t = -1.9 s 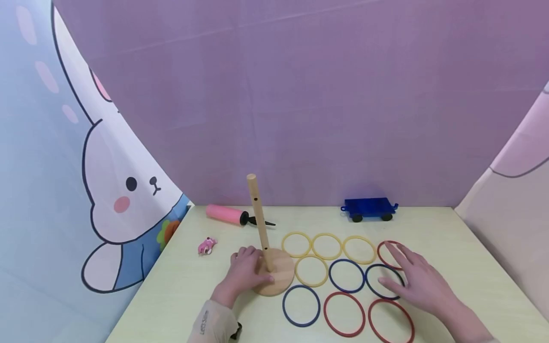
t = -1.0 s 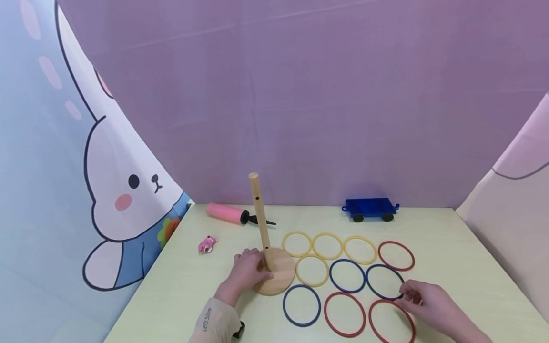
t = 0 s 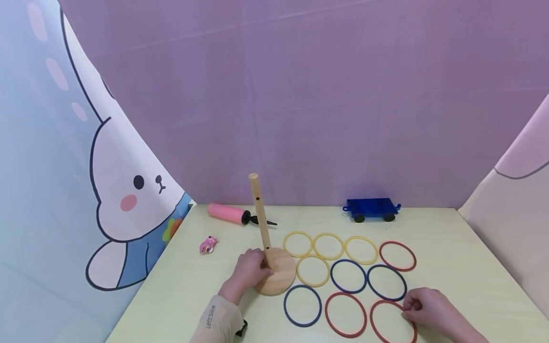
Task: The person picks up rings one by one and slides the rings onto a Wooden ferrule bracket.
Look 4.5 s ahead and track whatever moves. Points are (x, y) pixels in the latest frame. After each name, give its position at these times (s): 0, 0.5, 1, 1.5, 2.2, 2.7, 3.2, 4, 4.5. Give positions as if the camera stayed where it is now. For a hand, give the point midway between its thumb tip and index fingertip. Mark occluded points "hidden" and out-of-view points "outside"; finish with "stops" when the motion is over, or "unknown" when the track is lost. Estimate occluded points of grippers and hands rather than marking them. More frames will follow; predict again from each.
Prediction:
red plastic ring: (394, 323) (394, 324) (396, 321) (386, 305) (373, 283) (361, 271) (352, 261) (338, 246) (329, 238)
right hand: (402, 313) (404, 314) (406, 309) (399, 296) (385, 275) (376, 264) (368, 255) (354, 239) (344, 229)

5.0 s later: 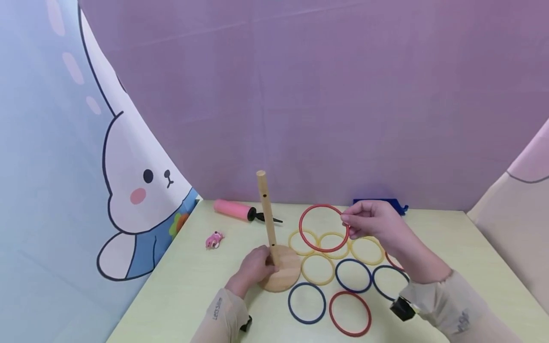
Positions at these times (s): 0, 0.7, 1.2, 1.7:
red plastic ring: (323, 228) (307, 215) (297, 205) (288, 194)
right hand: (341, 220) (324, 206) (316, 195) (307, 186)

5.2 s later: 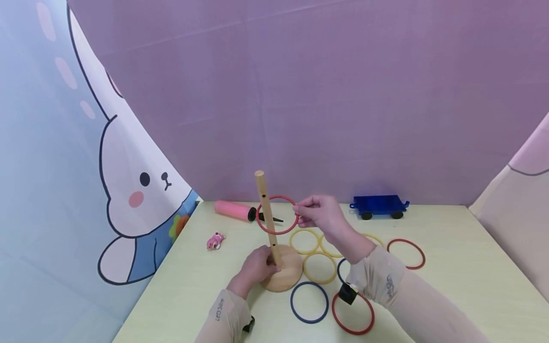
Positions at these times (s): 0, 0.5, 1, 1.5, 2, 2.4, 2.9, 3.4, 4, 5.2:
red plastic ring: (278, 214) (278, 224) (279, 230) (280, 237) (281, 244) (283, 249) (283, 252) (283, 254) (282, 258) (282, 261)
right hand: (293, 208) (293, 217) (293, 225) (293, 231) (295, 237) (296, 242) (296, 244) (296, 247) (294, 251) (293, 255)

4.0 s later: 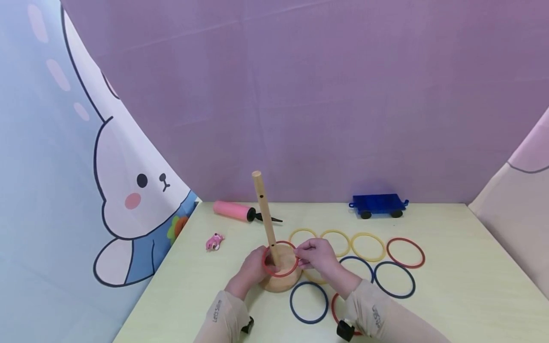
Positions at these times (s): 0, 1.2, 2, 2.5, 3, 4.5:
left hand: (275, 263) (268, 272) stops
right hand: (293, 251) (292, 255) (289, 257) (301, 253) (323, 249) (401, 250)

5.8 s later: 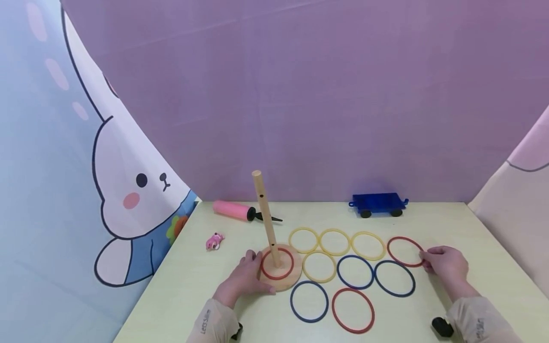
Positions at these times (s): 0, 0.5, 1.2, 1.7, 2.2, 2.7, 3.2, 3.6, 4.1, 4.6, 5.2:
red plastic ring: (406, 252) (405, 251) (405, 251) (396, 246) (381, 243) (365, 244) (351, 245) (342, 246) (333, 243) (324, 238) (312, 235)
right hand: (424, 256) (423, 258) (424, 257) (415, 247) (398, 243) (381, 240) (366, 240) (357, 239) (348, 234) (338, 228) (326, 225)

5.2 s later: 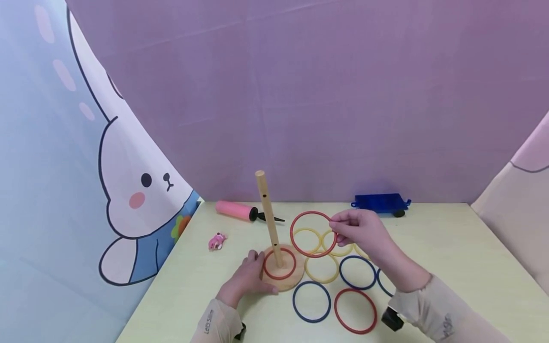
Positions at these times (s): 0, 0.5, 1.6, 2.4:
red plastic ring: (314, 234) (302, 234) (285, 216) (274, 195)
right hand: (329, 225) (318, 224) (303, 206) (293, 187)

